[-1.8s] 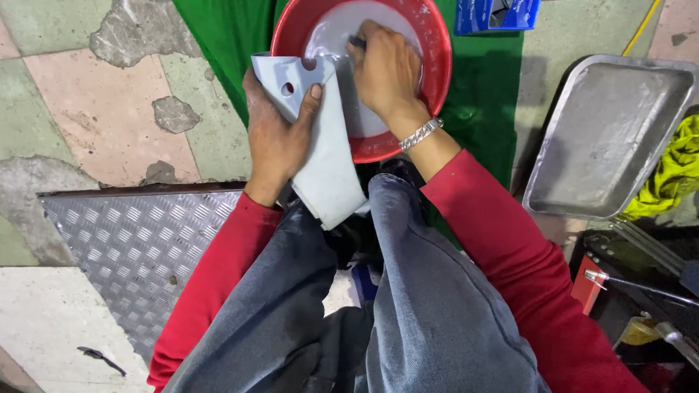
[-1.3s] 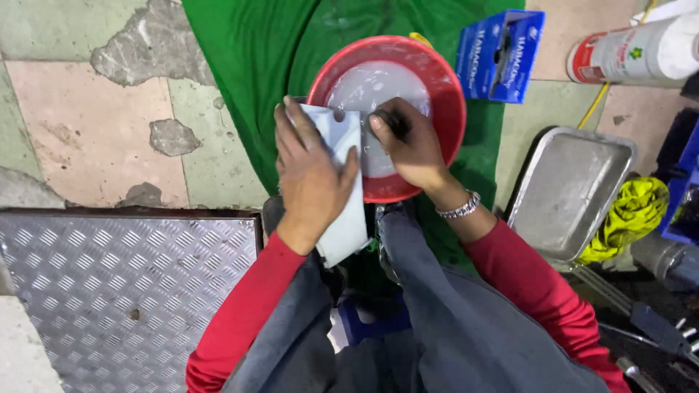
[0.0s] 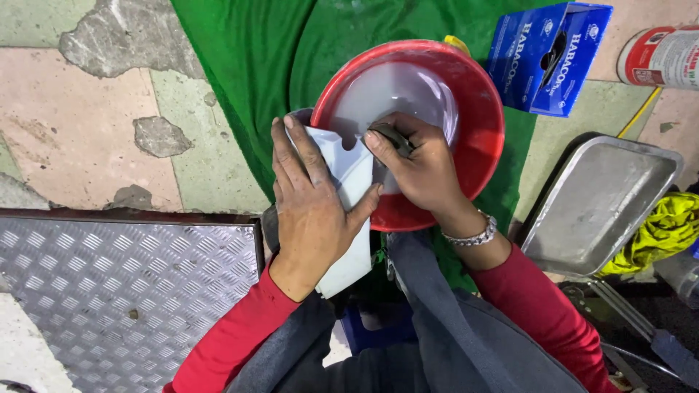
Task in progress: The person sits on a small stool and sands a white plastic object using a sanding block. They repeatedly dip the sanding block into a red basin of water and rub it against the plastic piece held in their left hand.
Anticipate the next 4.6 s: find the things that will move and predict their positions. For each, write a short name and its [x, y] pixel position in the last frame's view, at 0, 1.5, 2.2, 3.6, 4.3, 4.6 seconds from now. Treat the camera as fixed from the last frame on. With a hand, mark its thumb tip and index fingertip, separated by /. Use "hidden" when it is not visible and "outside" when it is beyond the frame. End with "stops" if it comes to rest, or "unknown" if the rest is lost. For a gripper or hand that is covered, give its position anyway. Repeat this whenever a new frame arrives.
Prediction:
dark sanding block: [392, 138] [384, 137] [390, 118] [387, 124] stops
right hand: [369, 141]/[368, 142] [360, 144]/[416, 97] [368, 196]/[376, 134] [370, 184]/[374, 131] [364, 189]/[370, 137] [363, 185]/[372, 133]

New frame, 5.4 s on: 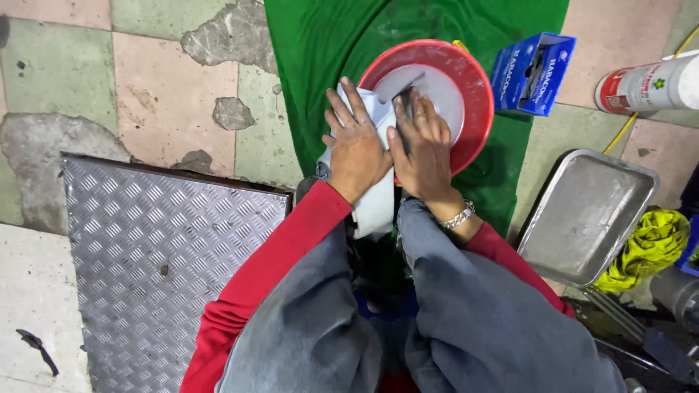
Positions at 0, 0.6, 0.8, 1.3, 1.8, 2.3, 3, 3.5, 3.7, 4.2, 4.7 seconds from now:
white plastic panel: [371, 166] [368, 157] [367, 157] [368, 157] [366, 156] stops
dark sanding block: [406, 96] [403, 96] [399, 94] [402, 92] [396, 95] [401, 90] [401, 91] [399, 84] [396, 83] [395, 86] [413, 83]
left hand: [391, 132]/[344, 85] [384, 126]/[342, 81] [389, 124]/[342, 81] [384, 123]/[341, 79] [382, 129]/[341, 79] [387, 125]/[343, 78] [386, 127]/[344, 77] [387, 123]/[343, 75] [390, 123]/[342, 75] [387, 121]/[340, 77] [392, 133]/[338, 71]
right hand: [389, 132]/[394, 101] [383, 131]/[391, 99] [387, 121]/[393, 91] [384, 125]/[392, 92] [379, 135]/[386, 99] [384, 126]/[392, 91] [383, 130]/[390, 97] [384, 126]/[391, 89] [390, 117]/[395, 86] [386, 122]/[389, 88] [418, 94]/[413, 85]

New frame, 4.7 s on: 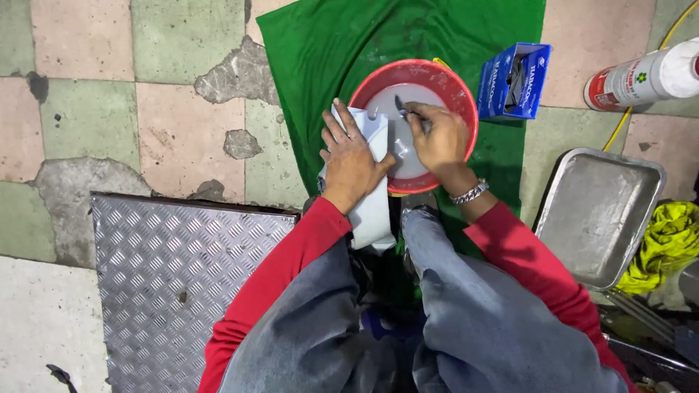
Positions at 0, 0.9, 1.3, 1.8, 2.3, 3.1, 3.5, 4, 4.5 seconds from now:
white plastic panel: [366, 178] [368, 191] [369, 200] [369, 200] [369, 200] [373, 143] [365, 132] [359, 136] [357, 139]
dark sanding block: [404, 109] [459, 121] [450, 131] [440, 143] [451, 172] [409, 76] [391, 41] [384, 51] [392, 62]
left hand: [390, 156]/[336, 105] [365, 147]/[337, 101] [347, 123]/[349, 101] [320, 87]/[313, 69] [336, 142]/[328, 127] [393, 98]/[367, 49] [384, 80]/[357, 29] [377, 81]/[351, 31] [376, 84]/[350, 31]
right hand: [410, 118]/[404, 110] [465, 129]/[457, 121] [435, 145]/[436, 147] [458, 152]/[448, 146] [463, 176]/[458, 166] [411, 82]/[411, 73] [395, 59]/[384, 47] [383, 64]/[380, 52] [389, 65]/[386, 57]

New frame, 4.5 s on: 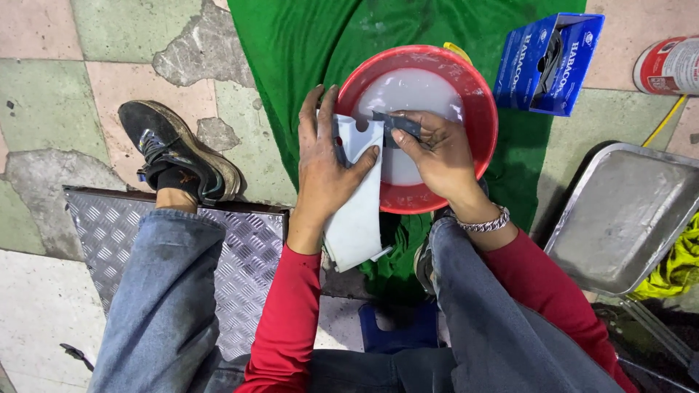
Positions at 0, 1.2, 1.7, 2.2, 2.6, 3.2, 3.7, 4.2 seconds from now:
dark sanding block: [398, 127] [387, 125] [386, 121] [385, 123] [381, 120] [399, 129] [377, 114] [379, 120]
left hand: [374, 154]/[335, 86] [376, 149]/[320, 87] [377, 146]/[318, 92] stops
right hand: [393, 132]/[389, 117] [387, 155]/[374, 127] [388, 154]/[374, 123] [385, 155]/[370, 126] [385, 149]/[369, 120] [408, 140]/[394, 119] [381, 141]/[372, 113] [366, 127]/[384, 90]

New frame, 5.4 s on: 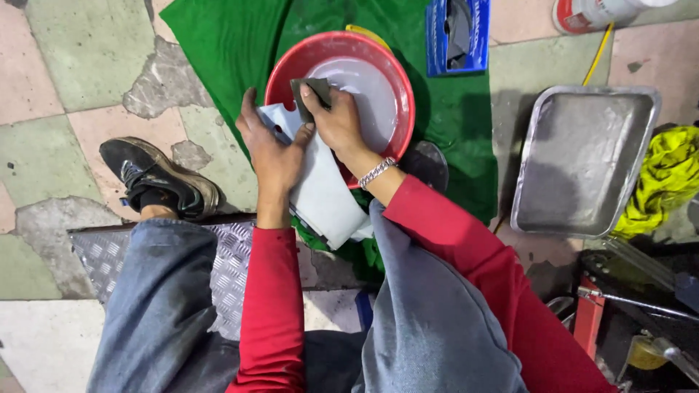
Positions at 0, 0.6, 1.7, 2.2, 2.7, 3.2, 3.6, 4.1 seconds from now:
dark sanding block: [312, 94] [310, 94] [315, 102] [312, 95] [343, 78] [325, 92] [322, 93] [317, 93]
right hand: [298, 87]/[303, 99] [302, 88]/[300, 98] [306, 100]/[304, 103] [303, 88]/[304, 101] [336, 80]/[344, 73] [308, 101]/[308, 100] stops

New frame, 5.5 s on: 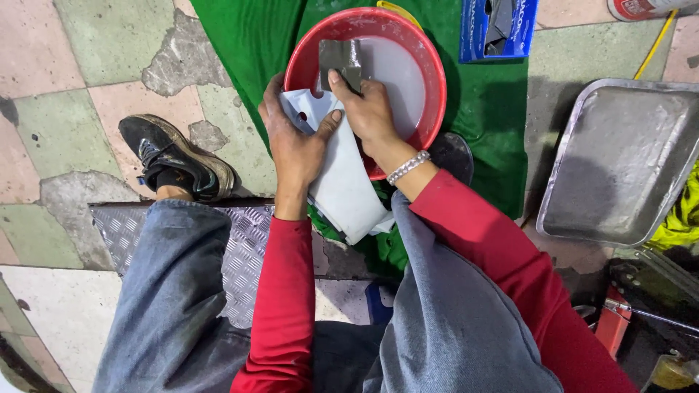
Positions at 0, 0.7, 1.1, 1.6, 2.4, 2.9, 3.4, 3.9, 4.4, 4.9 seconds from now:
dark sanding block: [340, 66] [344, 65] [347, 61] [349, 72] [350, 66] [385, 77] [357, 74] [355, 83] [350, 88] [347, 80]
right hand: [332, 78]/[329, 92] [336, 75]/[328, 94] [335, 76]/[330, 95] [337, 88]/[331, 94] [331, 68]/[339, 91] [360, 86]/[365, 92] [354, 78]/[356, 82] [349, 79]/[361, 69] [336, 83]/[343, 93] [324, 72]/[336, 94]

